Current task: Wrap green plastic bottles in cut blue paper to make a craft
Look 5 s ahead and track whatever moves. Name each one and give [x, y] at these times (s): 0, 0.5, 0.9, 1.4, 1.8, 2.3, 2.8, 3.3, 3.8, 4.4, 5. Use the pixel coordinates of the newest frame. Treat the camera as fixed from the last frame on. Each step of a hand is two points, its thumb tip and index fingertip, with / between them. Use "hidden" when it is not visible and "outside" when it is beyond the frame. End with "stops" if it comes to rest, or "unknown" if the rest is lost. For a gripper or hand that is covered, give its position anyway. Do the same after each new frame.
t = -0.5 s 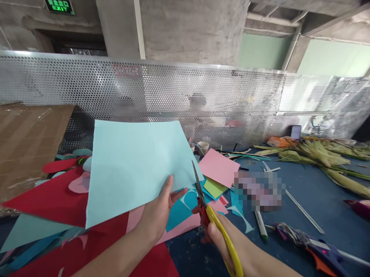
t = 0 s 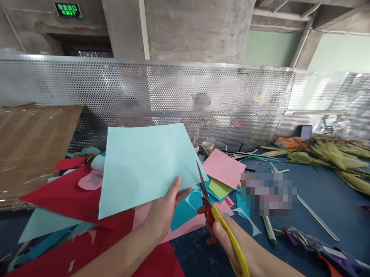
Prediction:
right hand: [212, 221]/[198, 216] [213, 216]/[202, 220] [214, 217]/[201, 220] [213, 220]/[201, 219] [213, 220]/[201, 219] [214, 219]/[203, 220] [213, 218]/[201, 219] [214, 217]/[201, 219] [213, 216]/[201, 220] [212, 216]/[204, 228] [212, 214]/[208, 229]

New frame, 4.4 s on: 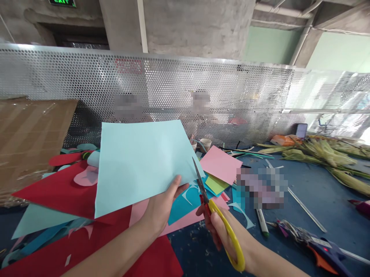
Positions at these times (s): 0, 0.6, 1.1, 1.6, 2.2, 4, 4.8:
light blue paper sheet: [145, 162] [145, 163] [145, 163] [145, 163] [144, 164] [153, 163] [154, 165]
left hand: [180, 173]/[171, 160] [180, 174]/[172, 159] [179, 175]/[170, 160] [179, 174]/[168, 160] [179, 174]/[171, 159] [184, 179]/[180, 168] [186, 181]/[184, 171]
right hand: [208, 211]/[200, 222] [207, 209]/[203, 223] [207, 210]/[203, 224] [208, 209]/[204, 225] [206, 208]/[201, 223] [211, 203]/[203, 221] [209, 202]/[207, 222]

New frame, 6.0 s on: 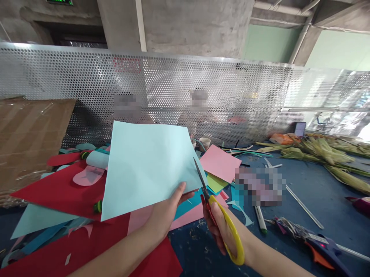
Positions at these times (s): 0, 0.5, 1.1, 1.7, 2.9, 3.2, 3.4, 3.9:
left hand: [186, 180]/[187, 175] [186, 180]/[188, 180] [184, 179]/[182, 171] [181, 177]/[177, 167] [182, 178]/[175, 169] stops

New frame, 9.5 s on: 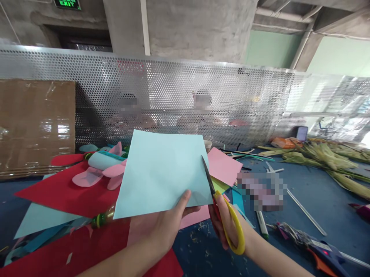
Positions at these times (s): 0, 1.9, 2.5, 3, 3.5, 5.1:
light blue paper sheet: [165, 172] hidden [171, 176] [172, 176] [173, 178] [177, 182]
yellow and red scissors: [216, 198] [219, 194] [219, 195] [219, 192] hidden [222, 191]
right hand: [212, 192]/[210, 217] [216, 187]/[216, 217] stops

